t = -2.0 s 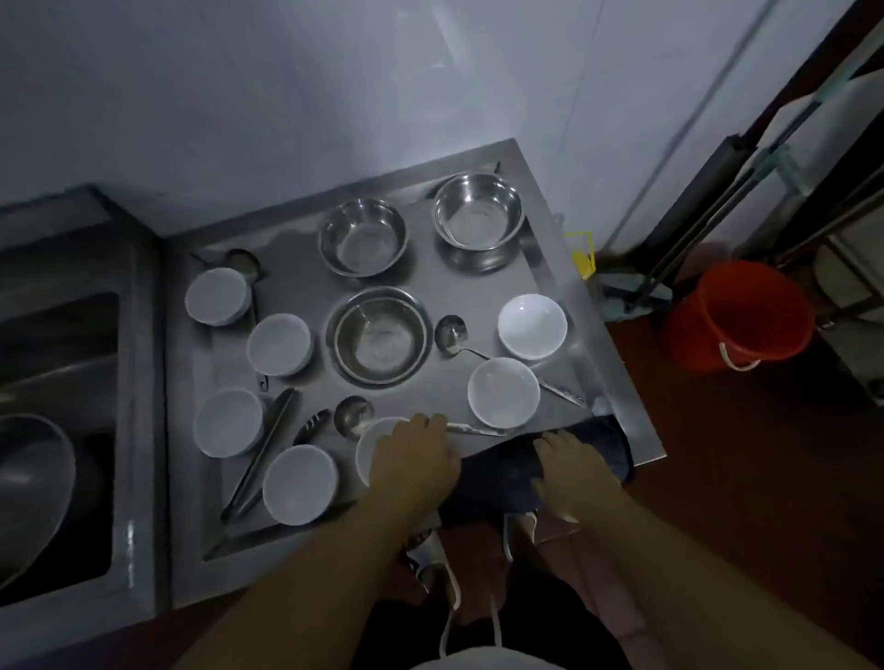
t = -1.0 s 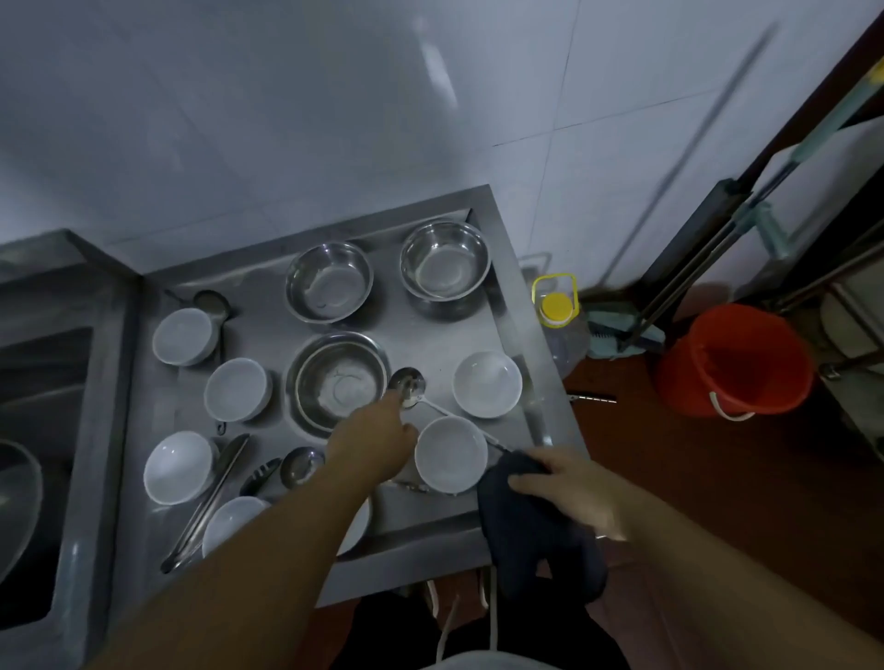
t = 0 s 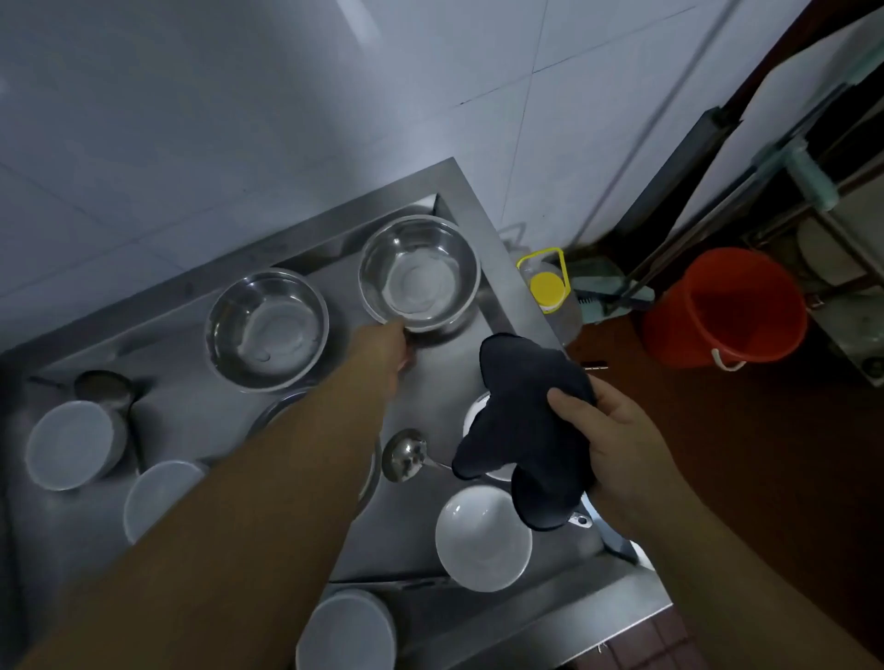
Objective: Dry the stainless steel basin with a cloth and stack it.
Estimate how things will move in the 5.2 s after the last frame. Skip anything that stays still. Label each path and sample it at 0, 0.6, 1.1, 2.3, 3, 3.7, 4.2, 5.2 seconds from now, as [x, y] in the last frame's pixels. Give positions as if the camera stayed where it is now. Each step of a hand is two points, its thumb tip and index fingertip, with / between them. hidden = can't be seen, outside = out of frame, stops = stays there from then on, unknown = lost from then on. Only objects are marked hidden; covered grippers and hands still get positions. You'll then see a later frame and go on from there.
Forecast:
dark cloth: [529, 426] [549, 427] [336, 556] outside [173, 546] outside outside outside
stainless steel basin: [420, 273] [400, 333] [355, 545] outside outside outside [188, 665] [82, 591]
left hand: [406, 327]/[407, 330] [360, 366]/[364, 369] outside/[313, 579] outside unknown
right hand: [549, 391]/[535, 370] [559, 371]/[547, 357] [314, 663]/outside unknown

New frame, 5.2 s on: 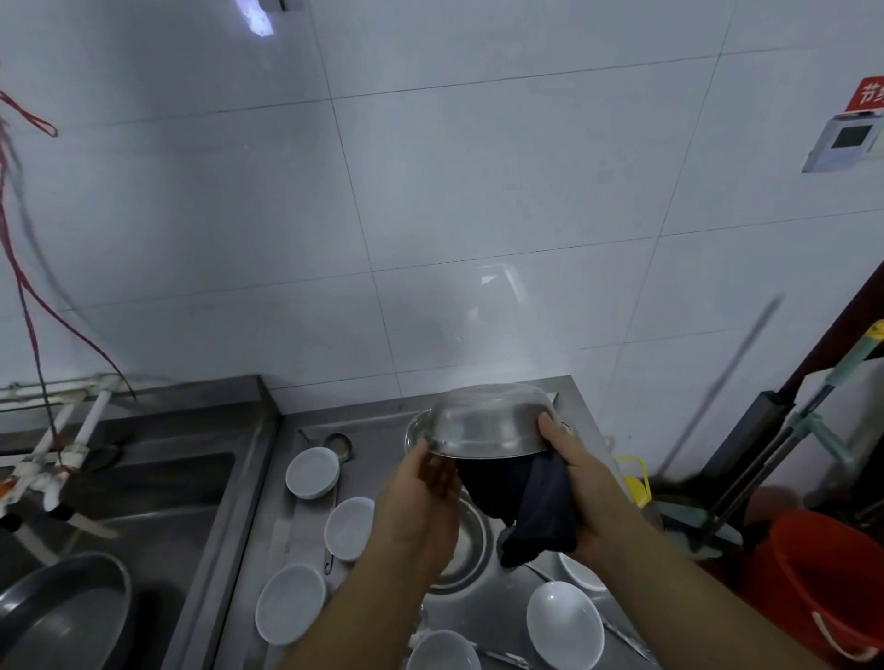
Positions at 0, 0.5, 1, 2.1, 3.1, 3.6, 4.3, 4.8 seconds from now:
dark cloth: [528, 500] [545, 465] [499, 455] [484, 459] [483, 480] [498, 513] [541, 534] [614, 503]
stainless steel basin: [490, 421] [460, 438] [479, 481] [463, 398] [434, 427] [437, 460] [480, 454] [544, 454]
left hand: [440, 440]/[458, 441] [428, 414]/[453, 413] [473, 425]/[496, 430] [445, 396]/[473, 384] [450, 455]/[477, 447] [462, 514]/[471, 509] [418, 448]/[433, 458] [500, 473]/[495, 468]
right hand: [535, 411]/[497, 426] [550, 423]/[537, 431] [493, 441]/[480, 432] [501, 410]/[488, 401] [481, 418]/[451, 437] [475, 433]/[480, 446] [539, 466]/[534, 456] [600, 463]/[601, 466]

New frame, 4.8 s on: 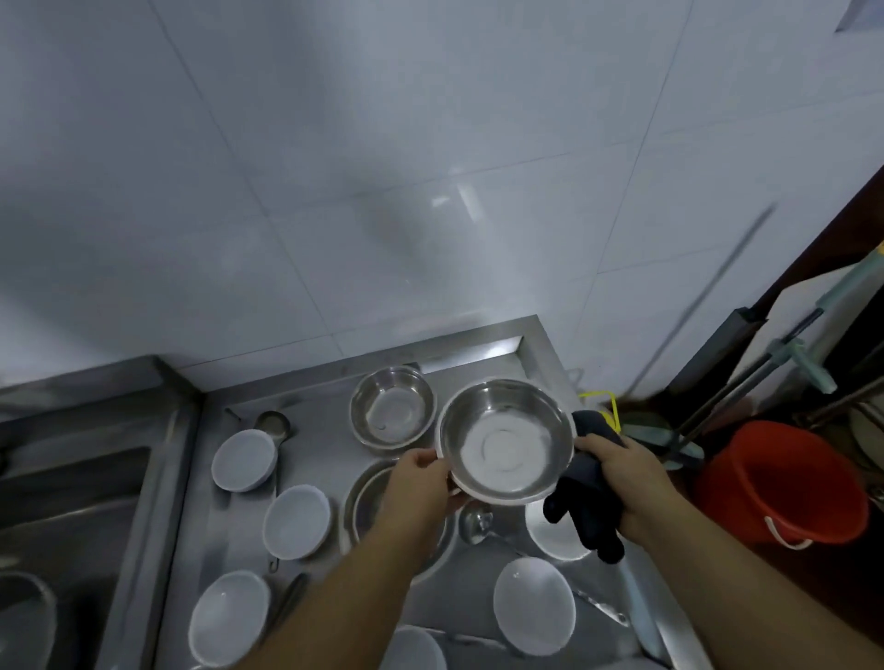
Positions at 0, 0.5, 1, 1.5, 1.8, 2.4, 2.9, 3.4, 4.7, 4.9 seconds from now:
dark cloth: [588, 490] [568, 429] [544, 411] [554, 440] [531, 454] [464, 477] [283, 518] [261, 501] [300, 641] [267, 616]
stainless steel basin: [504, 441] [507, 398] [493, 381] [498, 386] stops
stainless steel basin: [392, 407] [392, 407] [392, 407] [392, 407] [392, 409] [376, 445] [357, 493] [281, 474] [302, 487] [342, 529]
left hand: [453, 465]/[447, 457] [469, 426]/[466, 418] [465, 411]/[463, 397] [439, 458]/[441, 452] [385, 445]/[391, 447] [344, 464]/[345, 465] [260, 544]/[299, 524] [154, 616]/[200, 545] [198, 659]/[182, 534] [212, 662]/[212, 542]
right hand: [571, 444]/[573, 443] [556, 404]/[562, 406] [537, 388]/[540, 389] [546, 414]/[553, 417] [521, 427]/[531, 434] [456, 416]/[461, 418] [261, 513]/[273, 460] [246, 470]/[263, 449] [243, 569]/[251, 576] [226, 567]/[232, 549]

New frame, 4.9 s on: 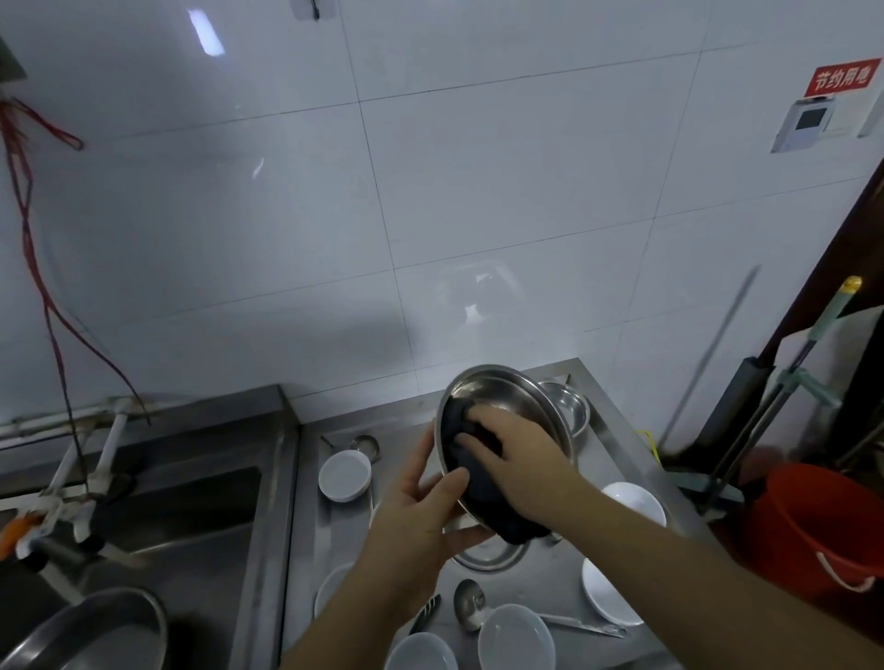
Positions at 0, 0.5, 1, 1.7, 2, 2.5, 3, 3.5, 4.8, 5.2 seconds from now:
dark cloth: [483, 470] [500, 456] [488, 464] [505, 453] [519, 465] [499, 532] [458, 449] [473, 446] [449, 438] [491, 414]
stainless steel basin: [504, 442] [487, 428] [508, 441] [474, 443] [476, 420] [444, 435] [433, 453] [448, 480] [458, 492] [448, 448]
left hand: [469, 476]/[447, 424] [464, 466]/[438, 413] [475, 480]/[455, 428] [465, 506]/[458, 438] [429, 479]/[411, 451] [387, 433]/[408, 422] [405, 433]/[442, 439] [416, 448]/[453, 465] [432, 432]/[462, 423] [411, 424]/[447, 424]
right hand: [458, 437]/[455, 432] [508, 424]/[501, 412] [464, 426]/[467, 418] [487, 394]/[469, 421] [506, 403]/[490, 415] [503, 440]/[466, 485] [445, 435]/[444, 416] [456, 399]/[458, 411] [436, 401]/[452, 413] [488, 382]/[467, 382]

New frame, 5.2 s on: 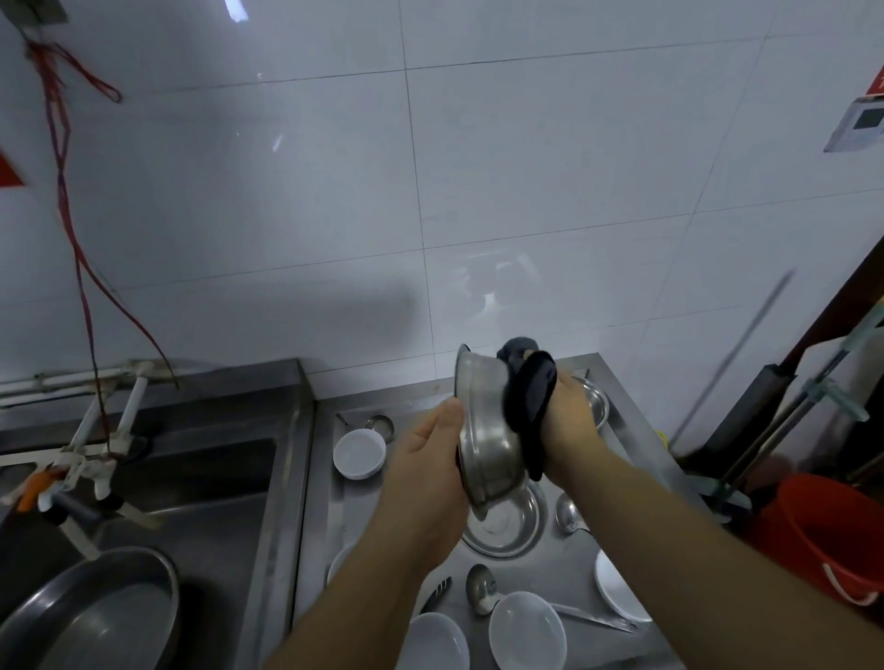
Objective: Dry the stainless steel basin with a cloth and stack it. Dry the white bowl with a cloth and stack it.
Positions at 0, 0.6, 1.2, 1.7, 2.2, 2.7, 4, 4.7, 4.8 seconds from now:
dark cloth: [529, 401] [523, 438] [561, 491] [615, 490] [663, 459] [652, 409] [660, 452] [680, 461] [673, 441]
stainless steel basin: [488, 431] [490, 400] [490, 424] [552, 419] [594, 416] [600, 388] [580, 390] stops
white bowl: [652, 499] [652, 499] [652, 499] [652, 499] [652, 499] [652, 499] [652, 499] [636, 462] [631, 448]
left hand: [453, 404]/[491, 407] [492, 426]/[516, 455] [537, 476]/[543, 464] [472, 419]/[471, 414] [546, 426]/[548, 419] [562, 411]/[566, 403] [620, 476]/[612, 473] [618, 464]/[614, 472] [610, 455]/[605, 456]
right hand: [527, 368]/[506, 367] [531, 378]/[509, 397] [546, 419]/[531, 425] [608, 422]/[583, 430] [639, 425]/[643, 425] [646, 395]/[647, 392] [647, 433]/[661, 430] [667, 437]/[675, 440] [659, 419]/[663, 418]

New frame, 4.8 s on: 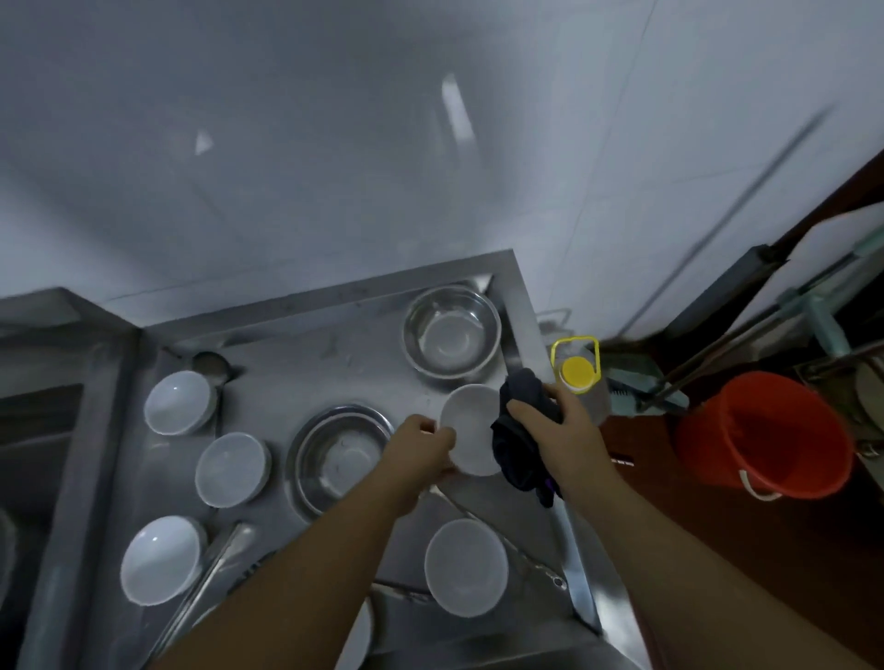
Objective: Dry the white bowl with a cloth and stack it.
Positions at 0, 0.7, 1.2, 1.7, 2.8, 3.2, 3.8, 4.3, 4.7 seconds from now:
dark cloth: [521, 435] [184, 527] [139, 519] outside outside outside outside [147, 651] outside
white bowl: [477, 430] [183, 516] outside outside outside outside outside outside outside
left hand: [448, 437]/[446, 434] [170, 472]/[267, 450] outside/[195, 455] outside/[186, 549] outside/[11, 549] outside [39, 608]/[142, 555] outside/[14, 531] outside/[96, 619]
right hand: [508, 404]/[520, 397] [193, 523]/[159, 456] [123, 543]/[87, 511] outside outside outside [74, 581]/[102, 511] [77, 556]/[143, 520] outside

